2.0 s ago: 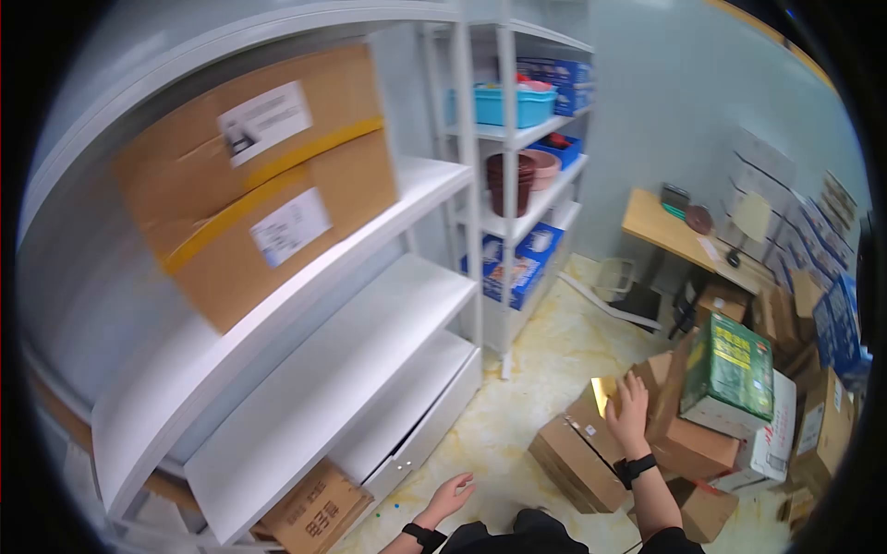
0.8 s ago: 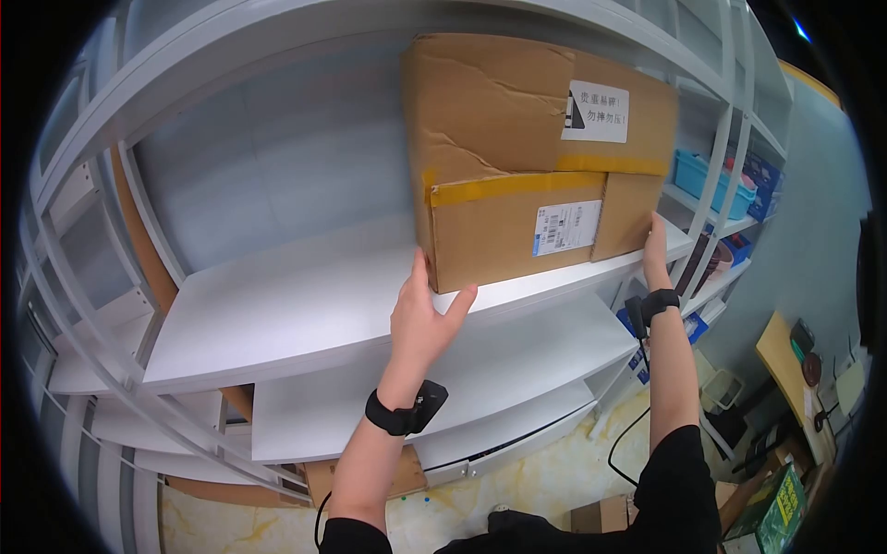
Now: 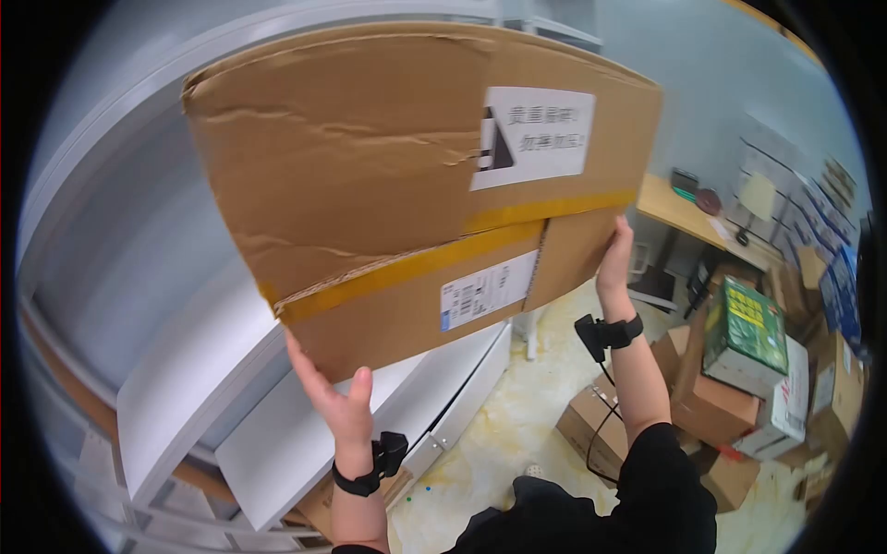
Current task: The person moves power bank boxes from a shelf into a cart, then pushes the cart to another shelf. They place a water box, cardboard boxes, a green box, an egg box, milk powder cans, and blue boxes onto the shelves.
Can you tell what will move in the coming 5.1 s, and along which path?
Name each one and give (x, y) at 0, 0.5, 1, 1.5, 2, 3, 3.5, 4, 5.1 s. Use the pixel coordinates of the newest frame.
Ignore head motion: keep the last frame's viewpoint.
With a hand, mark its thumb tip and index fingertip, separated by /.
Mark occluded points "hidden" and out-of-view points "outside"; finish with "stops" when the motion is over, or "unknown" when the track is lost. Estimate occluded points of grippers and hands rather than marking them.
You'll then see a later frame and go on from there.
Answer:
large cardboard box with yellow tape: (423, 194) (736, 205) (826, 276) (799, 298) (411, 532) stops
flat cardboard box with black Chinese lettering: (340, 501) (340, 501) (340, 501) (340, 501) (340, 501) (340, 501) (347, 503) (347, 501) (251, 482)
left hand: (366, 367)/(293, 322) (655, 297)/(607, 241) (764, 285)/(749, 259) (751, 333)/(740, 304) (680, 407)/(674, 388) outside (357, 541)/(357, 553) (342, 532)/(337, 545) (242, 522)/(246, 508)
right hand: (621, 220)/(603, 207) (802, 296)/(793, 281) (849, 353)/(845, 336) (830, 351)/(824, 345) (791, 406)/(796, 402) (471, 468)/(478, 461) (393, 468)/(398, 457) (381, 468)/(393, 459) (329, 502)/(355, 501)

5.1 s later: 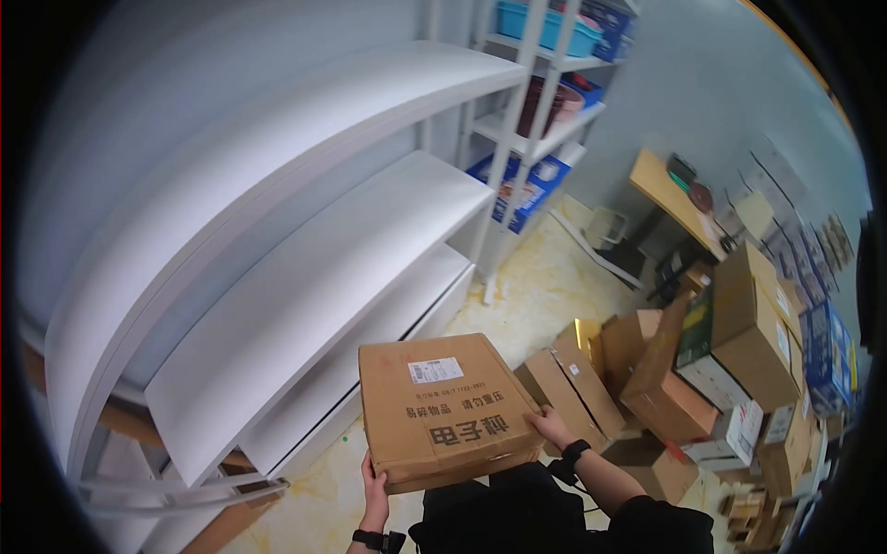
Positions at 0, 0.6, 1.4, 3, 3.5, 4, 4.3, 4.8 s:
flat cardboard box with black Chinese lettering: (446, 409) (483, 404) (500, 385) hidden hidden hidden hidden hidden
left hand: (386, 477)/(371, 454) (425, 413)/(427, 400) (427, 421)/(426, 419) outside outside outside unknown
right hand: (528, 416)/(536, 414) (517, 458)/(521, 458) (503, 465)/(520, 460) (271, 495)/(281, 491) (182, 520)/(186, 513) outside outside/(140, 552) unknown

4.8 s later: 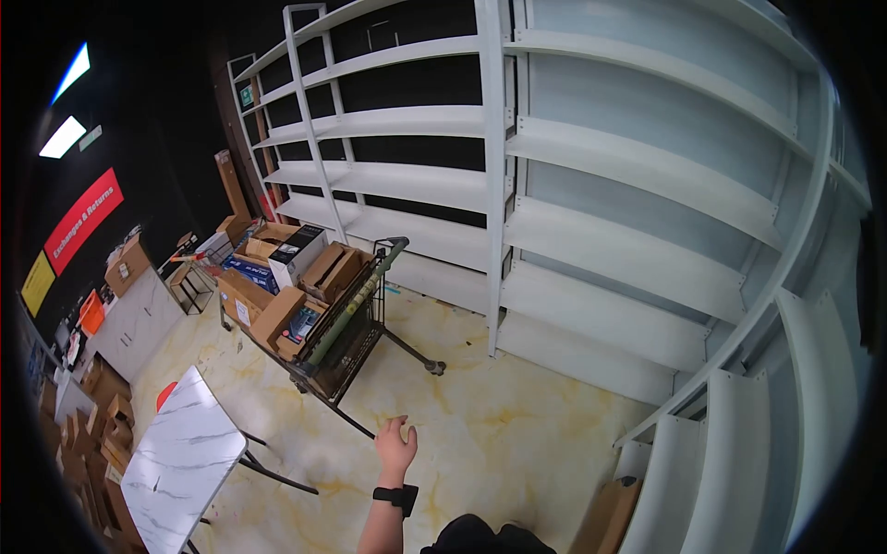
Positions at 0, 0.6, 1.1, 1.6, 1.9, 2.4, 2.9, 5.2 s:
green-handled shopping cart full of boxes: (302, 305) (299, 299) (296, 301) (297, 310) (290, 319) (287, 317) (288, 314) (239, 228)
left hand: (412, 430)/(407, 420) (337, 335)/(317, 319) (329, 334)/(320, 333) (334, 324)/(327, 325) (335, 319)/(328, 321) (329, 319)/(322, 319) (359, 279)/(341, 272) unknown
right hand: (606, 531)/(607, 532) (536, 418)/(540, 425) (499, 357)/(501, 361) (428, 253)/(428, 250) (406, 225)/(409, 230) (395, 215)/(394, 215) (392, 210)/(385, 207) unknown

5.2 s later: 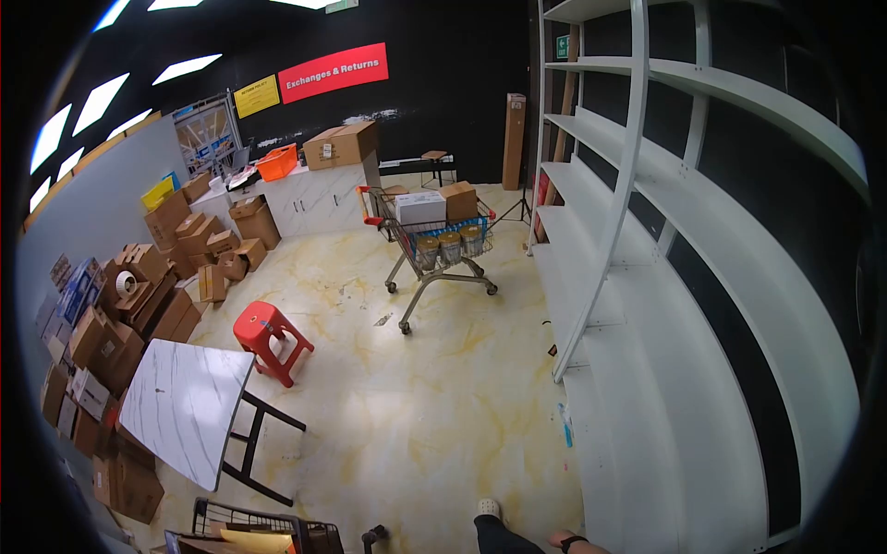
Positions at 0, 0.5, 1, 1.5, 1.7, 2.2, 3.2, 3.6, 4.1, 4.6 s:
white egg box with green hen print: (420, 209) (420, 209) (420, 209) (420, 209) (420, 209) (420, 209) (392, 230) (390, 227) (386, 185) (507, 124)

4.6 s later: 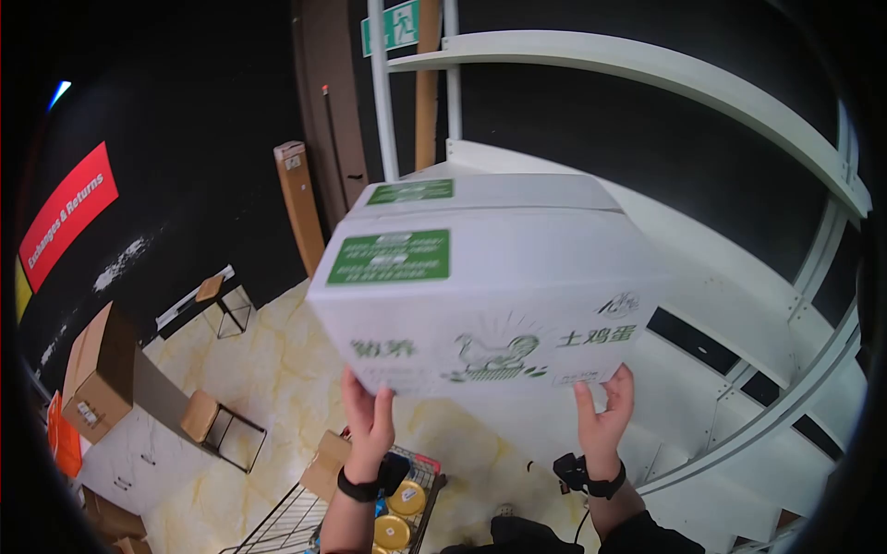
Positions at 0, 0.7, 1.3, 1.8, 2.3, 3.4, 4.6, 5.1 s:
white egg box with green hen print: (485, 284) (591, 207) (564, 195) (551, 192) stops
small plain brown cardboard box: (328, 464) (328, 464) (328, 464) (328, 464) (355, 480) (705, 293) (709, 277) (709, 277)
left hand: (387, 391)/(357, 355) (527, 236)/(503, 220) (435, 411)/(412, 390) (354, 512)/(334, 514) (349, 500)/(343, 498) (645, 358)/(640, 300) (487, 458)/(487, 437) outside/(424, 551)
right hand: (577, 383)/(604, 359) (635, 253)/(662, 237) (585, 224)/(621, 215) (503, 325)/(513, 298) (385, 470)/(386, 460) (689, 382)/(733, 368) (574, 431)/(576, 413) (459, 487)/(456, 483)

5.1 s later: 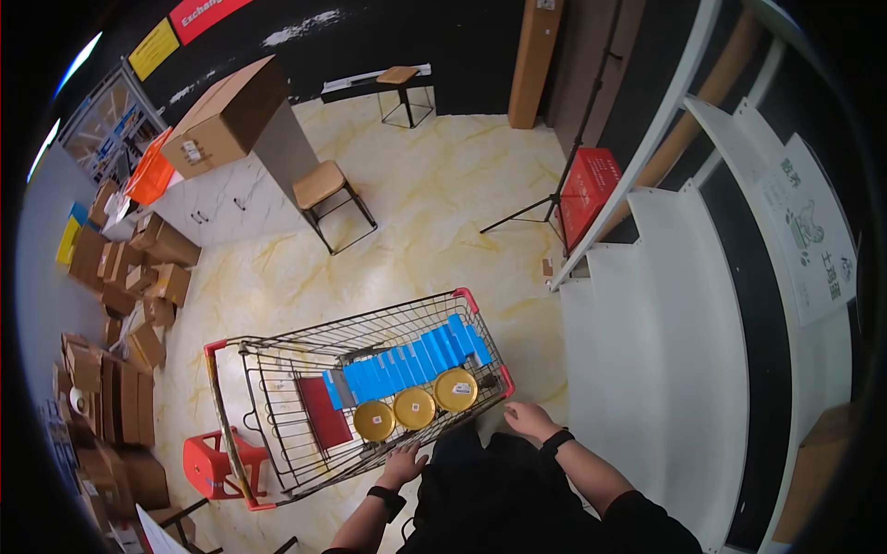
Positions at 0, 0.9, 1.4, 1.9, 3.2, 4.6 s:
milk powder can with gold lid: (456, 391) (456, 391) (456, 391) (454, 389) (457, 374) (711, 349)
milk powder can with gold lid: (374, 421) (374, 421) (374, 421) (373, 419) (376, 420) (465, 337)
left hand: (428, 459)/(419, 440) (416, 451)/(409, 451) (415, 446)/(410, 434) (369, 407)/(338, 397) (391, 426)/(359, 395) (454, 383)/(422, 296)
right hand: (507, 416)/(507, 408) (484, 426)/(484, 404) (469, 413)/(484, 391) (442, 398)/(471, 366) (433, 383)/(478, 356) (715, 354)/(748, 343)

